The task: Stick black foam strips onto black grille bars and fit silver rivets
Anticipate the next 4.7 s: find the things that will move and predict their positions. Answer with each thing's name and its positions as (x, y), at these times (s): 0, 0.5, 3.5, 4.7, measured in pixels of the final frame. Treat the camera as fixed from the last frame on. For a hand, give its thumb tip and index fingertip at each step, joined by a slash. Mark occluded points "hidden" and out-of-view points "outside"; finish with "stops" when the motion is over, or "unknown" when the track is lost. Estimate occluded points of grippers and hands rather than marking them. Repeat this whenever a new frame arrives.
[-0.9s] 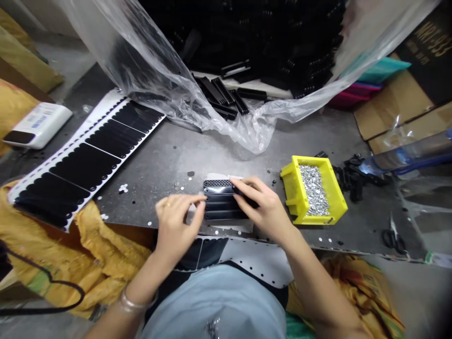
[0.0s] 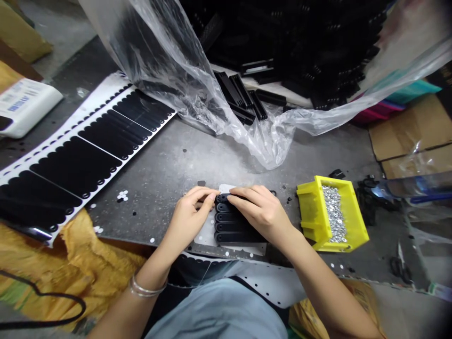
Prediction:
left hand: (216, 195)/(222, 196) (221, 195)/(220, 196) (165, 247)/(168, 238) (213, 218)/(216, 214)
right hand: (235, 204)/(225, 201) (230, 203)/(222, 200) (241, 134)/(242, 114) (268, 245)/(256, 234)

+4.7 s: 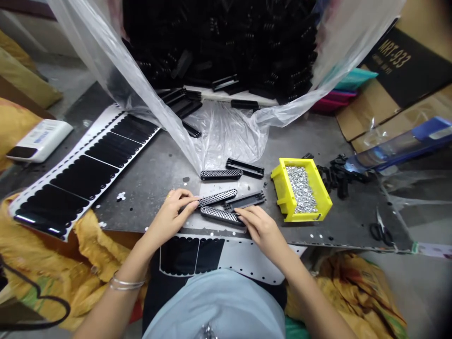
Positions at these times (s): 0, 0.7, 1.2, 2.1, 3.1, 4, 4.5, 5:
black grille bar: (218, 197) (182, 195) (226, 229) (222, 218) (224, 219) (226, 221) (229, 217) (218, 218)
black grille bar: (220, 215) (225, 219) (225, 211) (225, 209) (227, 211) (226, 213) (229, 208) (217, 211)
black grille bar: (246, 201) (237, 200) (236, 194) (226, 198) (226, 203) (226, 204) (228, 199) (217, 202)
black grille bar: (221, 174) (221, 174) (221, 174) (221, 174) (227, 196) (225, 197) (227, 192) (219, 193)
black grille bar: (245, 168) (245, 168) (245, 168) (245, 168) (239, 166) (226, 190) (226, 185) (223, 185)
pinch of silver rivets: hidden hidden hidden hidden hidden hidden (300, 185) (218, 194)
left hand: (195, 204)/(201, 204) (187, 181)/(184, 175) (228, 245)/(224, 198) (223, 226)/(223, 190) (221, 222)/(217, 187) (221, 222)/(215, 184) (226, 220)/(220, 181) (220, 220)/(215, 181)
right hand: (244, 222)/(233, 214) (254, 201)/(244, 191) (251, 194)/(242, 188) (241, 218)/(240, 221) (249, 169)/(239, 165) (260, 191)/(258, 171) (299, 184)/(296, 186) (224, 200)/(216, 194)

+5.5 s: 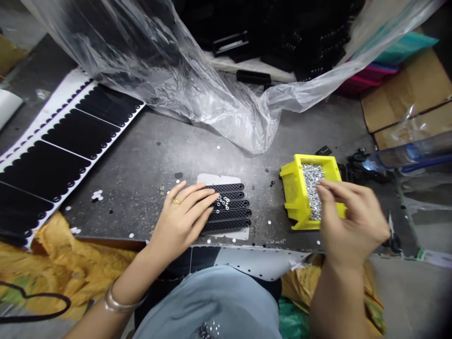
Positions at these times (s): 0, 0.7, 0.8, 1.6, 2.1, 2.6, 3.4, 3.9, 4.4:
left hand: (209, 209)/(221, 196) (196, 188)/(192, 180) (196, 189)/(194, 179) (211, 203)/(221, 201) (188, 204)/(193, 201) (188, 206)/(193, 201) (220, 234)/(213, 183) (220, 223)/(221, 195) (211, 210)/(221, 207)
right hand: (313, 192)/(312, 181) (228, 201)/(226, 202) (234, 199)/(232, 202) (243, 190)/(238, 187) (237, 205)/(237, 187) (239, 194)/(237, 194) (246, 205)/(239, 198) (242, 209)/(235, 204) (243, 201)/(241, 199)

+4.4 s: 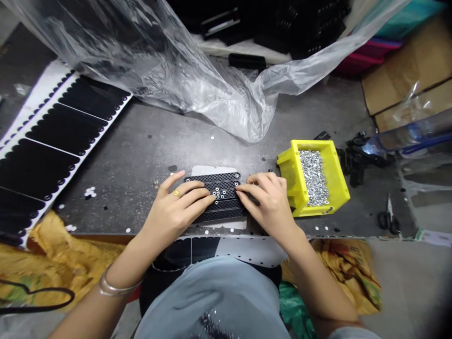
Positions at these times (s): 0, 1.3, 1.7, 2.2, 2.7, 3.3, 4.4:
black grille bar: (219, 197) (212, 198) (200, 200) (204, 198) stops
left hand: (206, 201)/(216, 197) (192, 212)/(202, 209) (185, 219)/(193, 214) (191, 222)/(196, 212) (196, 223)/(196, 213) (194, 223)/(195, 213) (192, 223)/(195, 211)
right hand: (239, 190)/(237, 189) (232, 196)/(228, 192) (211, 198)/(212, 197) (248, 206)/(247, 204) (238, 197)/(237, 197) (220, 200)/(219, 196) (248, 223)/(242, 221)

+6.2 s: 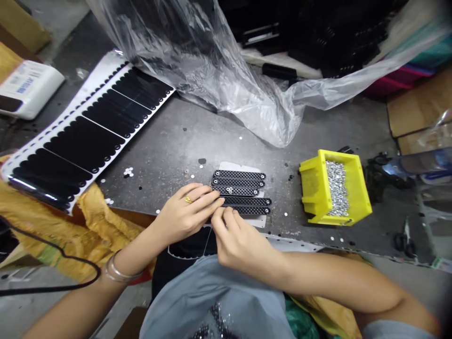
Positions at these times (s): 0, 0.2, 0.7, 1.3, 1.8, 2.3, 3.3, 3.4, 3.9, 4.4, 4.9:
white backing sheet with foam strips: (212, 243) (212, 243) (212, 243) (212, 243) (239, 251) (240, 255) (223, 236) (223, 236) (223, 236) (247, 237) (243, 237)
black foam strip: hidden hidden hidden hidden hidden (235, 237) (224, 214) (225, 214) (236, 212) stops
left hand: (210, 209)/(225, 203) (206, 210)/(221, 202) (229, 216)/(227, 185) (241, 218)/(203, 171) (211, 229)/(206, 217) (233, 241)/(236, 250) (211, 206)/(214, 210) (211, 207)/(215, 211) (214, 207)/(212, 212) (227, 234)/(222, 228) (227, 224)/(230, 230)
right hand: (220, 230)/(216, 213) (224, 226)/(220, 216) (291, 205)/(285, 193) (423, 220)/(405, 183) (258, 241)/(252, 232) (247, 251)/(243, 238) (231, 218)/(222, 214) (231, 218)/(224, 214) (260, 214)/(255, 210) (274, 241)/(269, 230) (257, 279)/(258, 271)

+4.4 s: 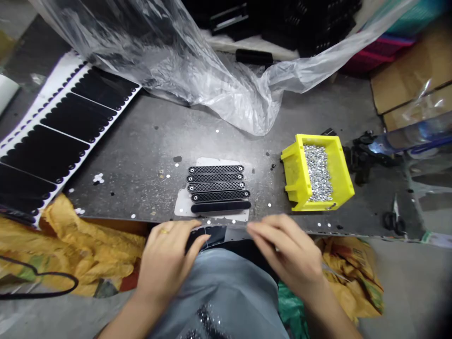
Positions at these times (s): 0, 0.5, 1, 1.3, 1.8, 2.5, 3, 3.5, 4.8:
white backing sheet with foam strips: (227, 234) (225, 233) (217, 235) (217, 235) (217, 235) (217, 235) (220, 244) (223, 247) (219, 235)
black foam strip: hidden (226, 257) (205, 194) (210, 191) (198, 198) (214, 196) (220, 196) (220, 196) hidden
black foam strip: hidden hidden hidden hidden hidden hidden (217, 249) (212, 253) (195, 189)
left hand: (205, 233)/(200, 227) (203, 223)/(207, 229) (183, 202)/(184, 204) (183, 200)/(187, 201) (188, 198)/(194, 200) (192, 199)/(191, 202) (207, 239)/(203, 219) (199, 219)/(194, 223) (186, 187)/(189, 193)
right hand: (251, 235)/(243, 224) (234, 277)/(231, 268) (210, 208)/(194, 190) (219, 204)/(199, 189) (207, 206)/(198, 203) (239, 197)/(231, 193) (230, 235)/(226, 230) (219, 261)/(219, 234) (196, 192)/(190, 191)

